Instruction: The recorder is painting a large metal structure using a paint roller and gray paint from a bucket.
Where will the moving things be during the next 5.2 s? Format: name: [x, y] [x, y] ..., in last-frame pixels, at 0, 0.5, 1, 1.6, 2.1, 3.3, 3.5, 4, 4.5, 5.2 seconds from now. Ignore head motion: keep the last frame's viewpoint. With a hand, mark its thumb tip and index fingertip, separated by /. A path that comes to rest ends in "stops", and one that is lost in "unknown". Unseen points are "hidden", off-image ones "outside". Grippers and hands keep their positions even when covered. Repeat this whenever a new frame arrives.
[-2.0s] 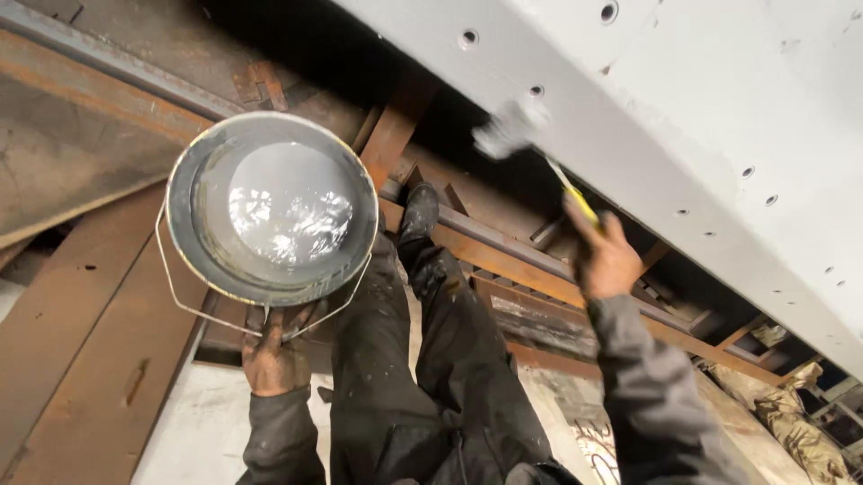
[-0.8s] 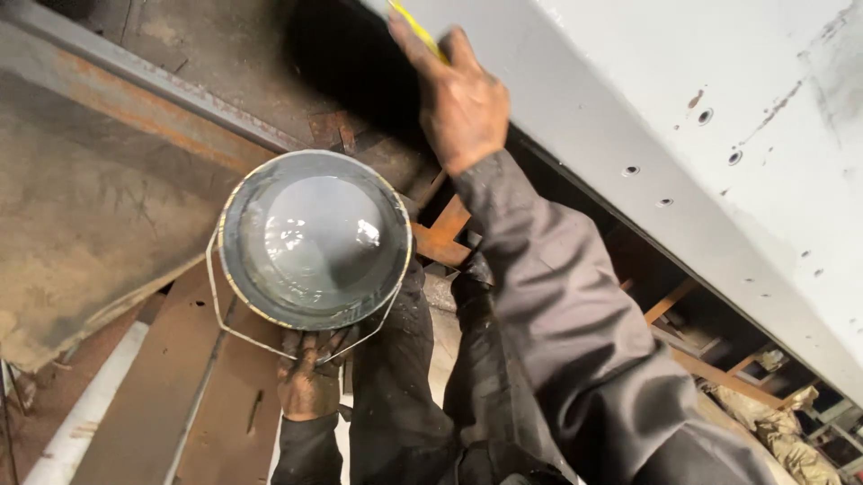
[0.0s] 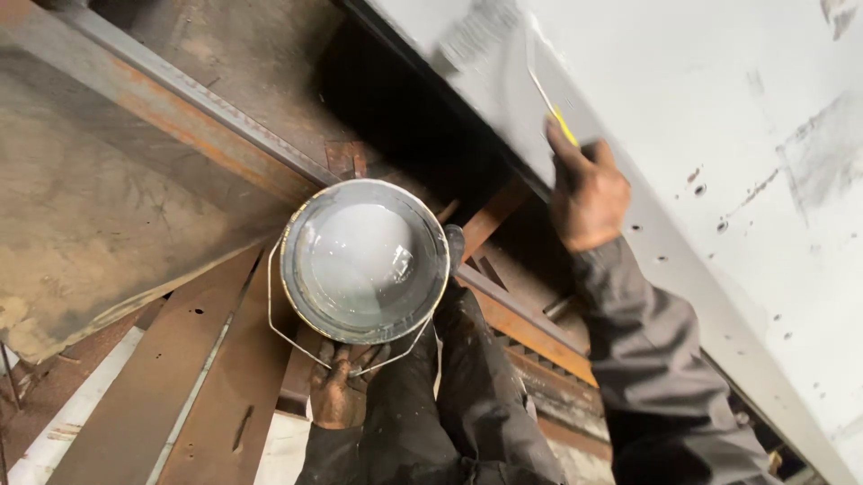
metal paint bucket with wire handle: [364, 261] [340, 257] [337, 254] [320, 258] [315, 263] [296, 269] [295, 271] [228, 244] [163, 192] [163, 166]
small paint roller with yellow handle: [550, 108] outside [441, 12] [434, 74] [436, 114] [412, 37] [439, 67] [437, 98] outside [371, 79]
left hand: [346, 353]/[341, 325] [333, 358]/[322, 327] [328, 355]/[320, 329] [309, 351]/[315, 322] [310, 359]/[303, 328] [300, 362]/[291, 335] [296, 359]/[291, 334] [241, 342]/[234, 316] [152, 294]/[153, 264] [142, 271]/[145, 242]
right hand: [559, 157]/[551, 123] [429, 2]/outside [464, 68]/[441, 29] [448, 134]/[432, 93] [440, 172]/[455, 131] [427, 97]/[425, 46] [448, 124]/[453, 79] [432, 152]/[454, 116] [368, 8]/outside [351, 118]/[372, 99]

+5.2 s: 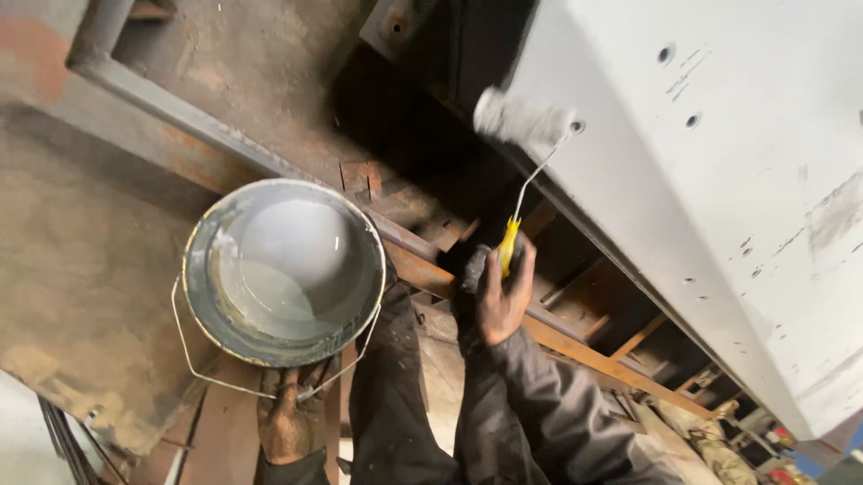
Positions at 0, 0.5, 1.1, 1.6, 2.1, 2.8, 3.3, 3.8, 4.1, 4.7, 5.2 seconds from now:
metal paint bucket with wire handle: [283, 272] [303, 269] [355, 281] [417, 294] [393, 292] [462, 311] [470, 317] [526, 327] [533, 337] [539, 340] [480, 331]
small paint roller with yellow handle: [516, 213] [532, 186] [642, 232] [639, 201] [634, 270] [659, 350] [707, 292] [735, 365] [709, 396] [637, 403] [623, 391]
left hand: [291, 382]/[277, 347] [297, 378]/[282, 339] [348, 384]/[329, 353] [395, 386]/[376, 360] [380, 401]/[362, 362] [444, 390]/[428, 359] [454, 403]/[438, 366] [514, 404]/[500, 365] [522, 417]/[508, 378] [530, 403]/[516, 369] [469, 371]/[459, 349]
right hand: [499, 248]/[516, 229] [516, 232]/[532, 208] [652, 276]/[655, 247] [650, 248]/[654, 216] [644, 304]/[652, 278] [667, 386]/[675, 363] [715, 321]/[715, 300] [741, 390]/[746, 380] [711, 421]/[713, 415] [638, 436]/[638, 419] [626, 432]/[626, 414]

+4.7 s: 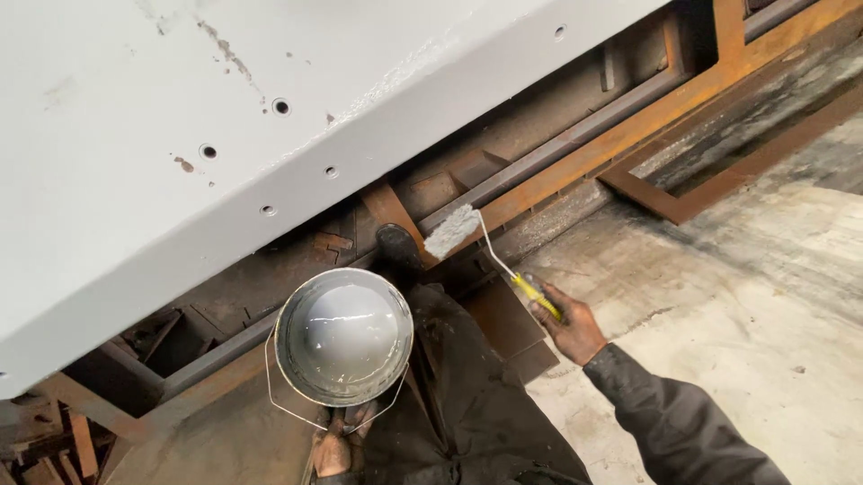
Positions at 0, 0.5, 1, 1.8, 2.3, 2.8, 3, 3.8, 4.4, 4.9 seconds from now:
metal paint bucket with wire handle: [344, 337] [338, 355] [282, 413] outside outside outside outside hidden hidden hidden
small paint roller with yellow handle: [507, 269] [478, 276] [290, 426] outside outside outside outside hidden hidden hidden
small gray paint-stained pad: hidden hidden hidden outside hidden hidden hidden hidden hidden [335, 408]
left hand: [342, 417]/[328, 391] [355, 392]/[334, 384] [311, 421]/[299, 409] outside outside outside outside unknown
right hand: [532, 309]/[536, 278] [516, 316]/[517, 286] [343, 432]/[316, 402] outside unknown

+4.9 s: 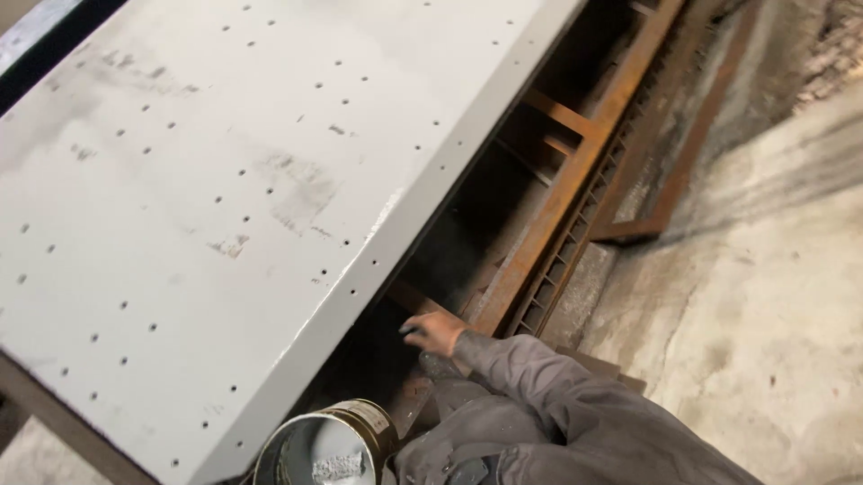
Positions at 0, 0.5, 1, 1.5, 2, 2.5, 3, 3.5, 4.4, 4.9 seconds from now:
small gray paint-stained pad: [409, 330] [512, 325] [423, 322] [329, 446] [319, 443] outside outside outside hidden hidden
right hand: [409, 340]/[403, 328] [505, 324]/[511, 326] [420, 329]/[423, 321] [332, 454]/[326, 441] [318, 455]/[322, 438] outside/[315, 482] outside outside outside outside

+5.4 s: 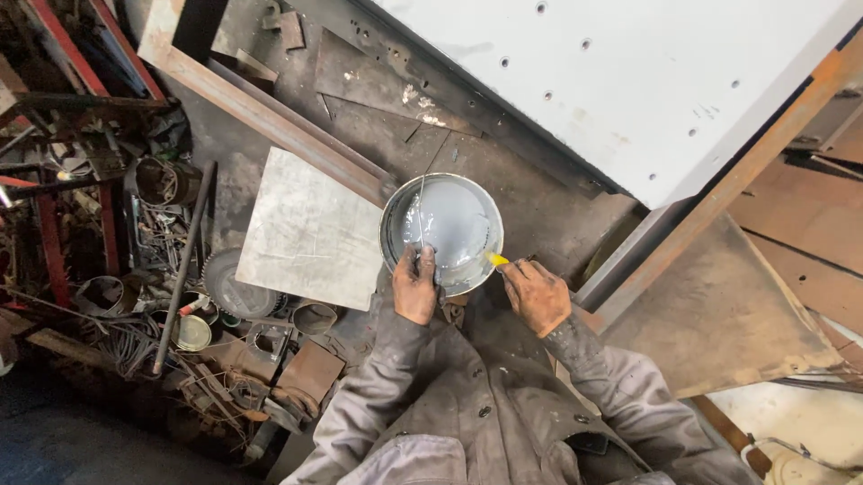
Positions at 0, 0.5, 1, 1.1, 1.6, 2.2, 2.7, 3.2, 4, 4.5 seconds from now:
metal paint bucket with wire handle: [441, 234] [371, 155] [291, 100] [283, 92] [287, 87] [287, 108] [275, 97] [285, 109] [366, 130] [443, 170]
small paint roller with yellow handle: [485, 255] [398, 173] [324, 116] [319, 105] [327, 99] [326, 123] [317, 113] [324, 125] [398, 167] [449, 219]
small gray paint-stained pad: hidden [451, 174] [420, 23] outside outside outside outside [405, 57] hidden hidden
left hand: [429, 248]/[422, 243] [366, 188]/[362, 190] [270, 145]/[283, 154] [259, 133]/[278, 146] [246, 119]/[267, 132] [247, 133]/[264, 153] [232, 123]/[252, 137] [244, 138]/[259, 153] [345, 161]/[351, 171] [432, 202]/[432, 206]
right hand: [508, 282]/[501, 264] [445, 182]/[447, 167] [412, 29]/[418, 23] outside outside outside outside [401, 55]/[411, 44] [407, 196]/[406, 182] [447, 240]/[445, 226]

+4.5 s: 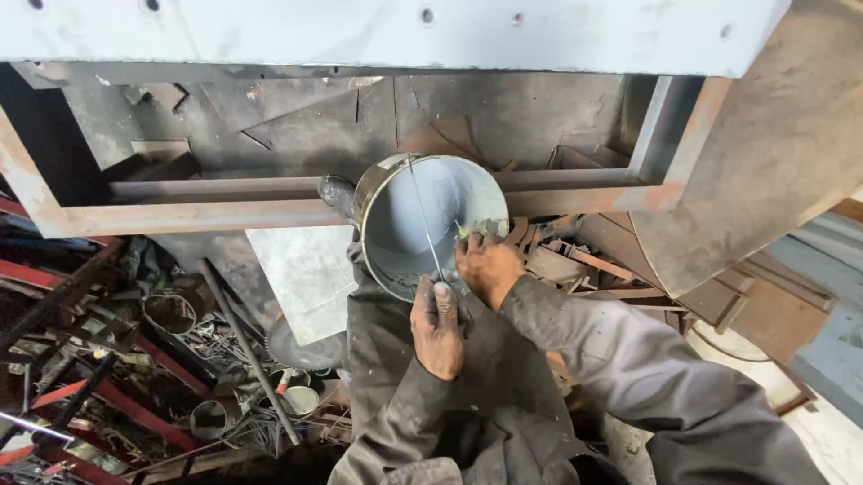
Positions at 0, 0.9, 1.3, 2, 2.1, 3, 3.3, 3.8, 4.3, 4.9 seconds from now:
metal paint bucket with wire handle: [431, 226] [540, 220] [530, 210] [546, 203] [546, 206] [537, 200] [537, 203] [531, 203] [523, 198] [520, 187]
small paint roller with yellow handle: [464, 233] [526, 229] [575, 253] [583, 249] [591, 254] [583, 255] [592, 252] [577, 234] [559, 231] [536, 230]
left hand: [446, 287]/[446, 273] [532, 277]/[512, 260] [531, 269]/[502, 249] [539, 257]/[526, 242] [534, 255]/[534, 245] [523, 259]/[504, 239] [521, 264]/[510, 244] [518, 263]/[505, 246] [550, 260]/[521, 246] [543, 252]/[528, 244]
right hand: [476, 260]/[463, 242] [545, 264]/[549, 260] [610, 295]/[616, 264] [607, 286]/[617, 248] [618, 284]/[621, 248] [615, 285]/[606, 259] [620, 278]/[611, 253] [606, 277]/[594, 246] [570, 284]/[570, 244] [615, 202]/[615, 185]

